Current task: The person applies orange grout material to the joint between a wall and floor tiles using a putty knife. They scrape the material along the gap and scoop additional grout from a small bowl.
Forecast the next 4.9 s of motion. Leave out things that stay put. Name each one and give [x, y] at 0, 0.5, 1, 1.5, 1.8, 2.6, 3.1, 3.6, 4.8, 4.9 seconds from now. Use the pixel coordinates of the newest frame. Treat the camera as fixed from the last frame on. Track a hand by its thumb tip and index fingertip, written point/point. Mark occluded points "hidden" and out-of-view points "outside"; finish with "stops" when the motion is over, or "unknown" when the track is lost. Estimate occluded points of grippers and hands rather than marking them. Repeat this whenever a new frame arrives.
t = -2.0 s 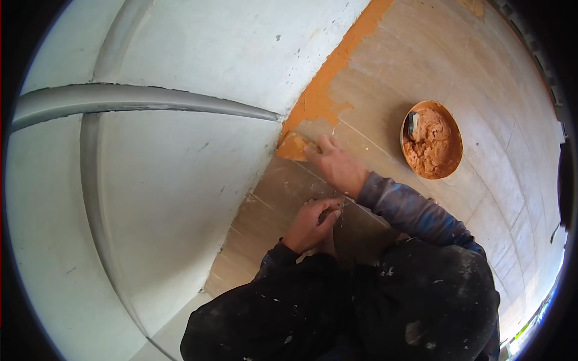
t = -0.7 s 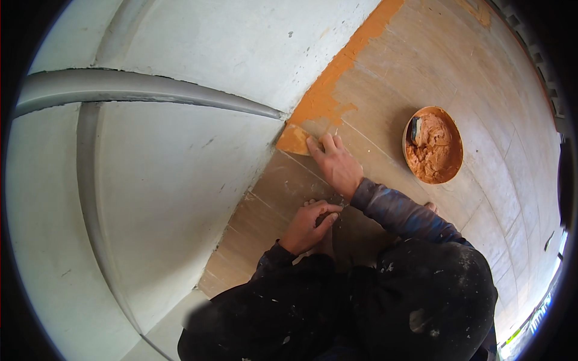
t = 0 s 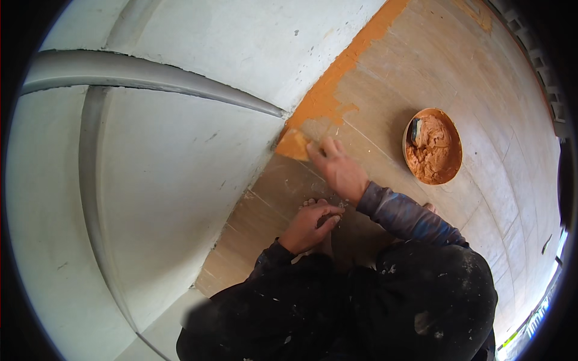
putty knife with pale green handle: [302, 148] [302, 148] [297, 164] [299, 139] [299, 151] [292, 156] [333, 156] [332, 152] [308, 143] [308, 141]
left hand: [335, 219]/[339, 212] [336, 221]/[341, 212] [335, 219]/[340, 210] [335, 220]/[340, 214] [335, 217]/[338, 210] [338, 209]/[341, 205] [352, 220]/[358, 208] [348, 232]/[351, 222] [342, 229]/[348, 216] [342, 230]/[348, 216]
right hand: [325, 170]/[309, 150] [323, 172]/[310, 152] [320, 176]/[304, 157] [315, 160]/[306, 138] [317, 172]/[307, 151] [314, 176]/[294, 161] [338, 158]/[326, 154] [339, 157]/[327, 154] [323, 161]/[315, 141] [323, 160]/[315, 140]

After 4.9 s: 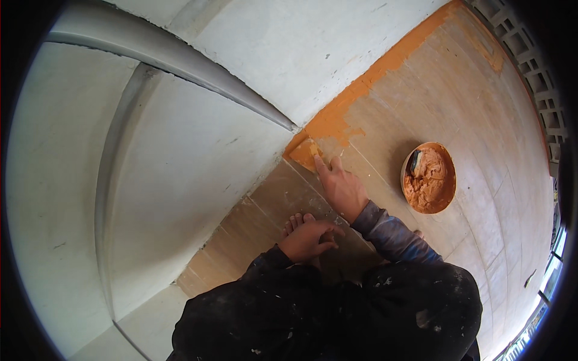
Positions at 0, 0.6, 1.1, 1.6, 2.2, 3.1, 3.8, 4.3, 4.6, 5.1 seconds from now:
putty knife with pale green handle: [312, 158] [314, 152] [316, 148] [405, 195] [426, 214] [453, 231] [452, 217] [444, 211] [440, 216] [463, 220]
left hand: [333, 247]/[341, 234] [331, 246]/[338, 234] [335, 249]/[343, 235] [348, 224]/[354, 214] [395, 181]/[389, 167] [395, 178]/[389, 172] [396, 171]/[391, 163] [399, 163]/[399, 152] [395, 159]/[395, 151] [399, 163]/[394, 157]
right hand: [324, 179]/[320, 158] [325, 171]/[320, 151] [327, 169]/[321, 146] [410, 205]/[398, 197] [434, 238]/[432, 215] [458, 243]/[448, 240] [455, 228]/[449, 225] [452, 229]/[447, 209] [450, 233]/[441, 214] [465, 236]/[470, 215]

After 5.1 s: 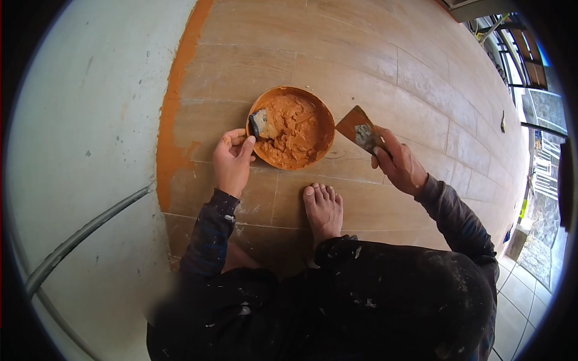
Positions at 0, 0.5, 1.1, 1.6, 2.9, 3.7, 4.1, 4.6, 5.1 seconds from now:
putty knife with pale green handle: [366, 137] [347, 147] [317, 174] [186, 183] [182, 211] [186, 171] [180, 196] stops
left hand: [250, 138]/[245, 133] [251, 142]/[250, 146] [248, 147]/[248, 150] [201, 243]/[199, 237] [209, 245]/[209, 239] [209, 250]/[209, 243] stops
right hand: [381, 151]/[371, 126] [365, 159]/[349, 135] [338, 182]/[316, 165] [217, 192]/[191, 182] [207, 209]/[188, 197] [214, 180]/[193, 166] [210, 202]/[187, 190] [210, 199]/[190, 186] [211, 197]/[189, 187]

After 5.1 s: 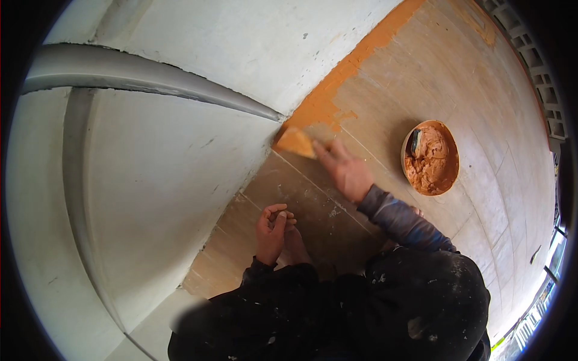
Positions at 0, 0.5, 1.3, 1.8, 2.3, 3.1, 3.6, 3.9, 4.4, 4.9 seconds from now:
putty knife with pale green handle: [303, 145] [302, 143] [319, 122] [313, 126] [306, 139] [332, 104] [332, 107] [334, 113] [330, 113] [352, 84]
left hand: [282, 213]/[284, 206] [282, 214]/[283, 207] [282, 213]/[284, 206] [284, 210]/[286, 204] [285, 207]/[287, 200] stops
right hand: [329, 168]/[316, 145] [329, 157]/[316, 136] [342, 142]/[328, 122] [339, 144]/[324, 126] [335, 150]/[320, 132] [351, 126]/[342, 107] [350, 132]/[340, 112] [357, 132]/[347, 114] [352, 129]/[346, 112] [367, 106]/[362, 91]

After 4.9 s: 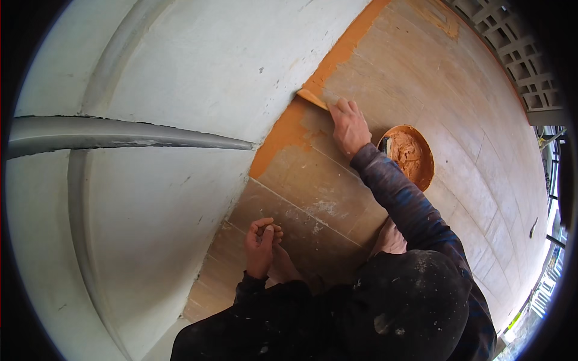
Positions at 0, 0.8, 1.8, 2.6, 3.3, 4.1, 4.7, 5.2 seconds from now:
putty knife with pale green handle: [319, 102] [328, 92] [304, 129] [310, 143] [286, 172] [265, 181] stops
left hand: [270, 227]/[270, 220] [267, 227]/[268, 220] [272, 226]/[274, 219] [274, 228]/[276, 221] [275, 229]/[277, 223] [268, 236]/[270, 229] stops
right hand: [336, 122]/[329, 108] [341, 106]/[343, 104] [323, 139]/[315, 131] [332, 155]/[317, 143] [312, 177]/[293, 164] [284, 195]/[269, 175] [286, 192]/[269, 173] [280, 196]/[269, 175]

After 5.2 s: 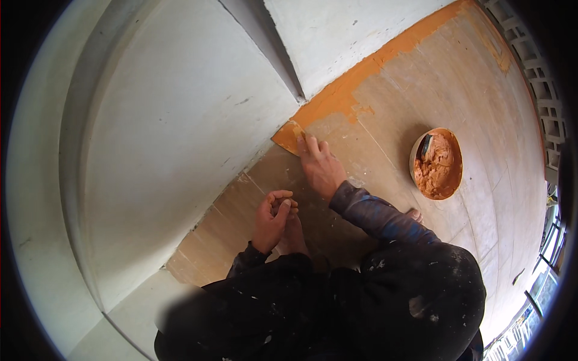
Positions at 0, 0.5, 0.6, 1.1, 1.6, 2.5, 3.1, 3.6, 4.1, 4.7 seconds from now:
putty knife with pale green handle: [297, 140] [297, 148] [305, 134] [301, 136] [302, 135] [346, 168] [339, 163] [315, 149] [330, 163] [329, 158]
left hand: [288, 201]/[290, 194] [290, 202]/[292, 195] [290, 201]/[293, 194] [292, 199]/[295, 191] [292, 197]/[294, 190] [309, 144]/[308, 139] [282, 167]/[283, 169] [278, 172]/[275, 175] [293, 151]/[296, 149] [291, 157]/[293, 159]
right hand: [309, 161]/[304, 137] [319, 171]/[307, 147] [322, 156]/[314, 131] [318, 161]/[311, 136] [318, 159]/[308, 135] [353, 177]/[341, 178] [347, 174]/[342, 177] [324, 161]/[324, 164] [338, 170]/[329, 174] [338, 176]/[332, 172]

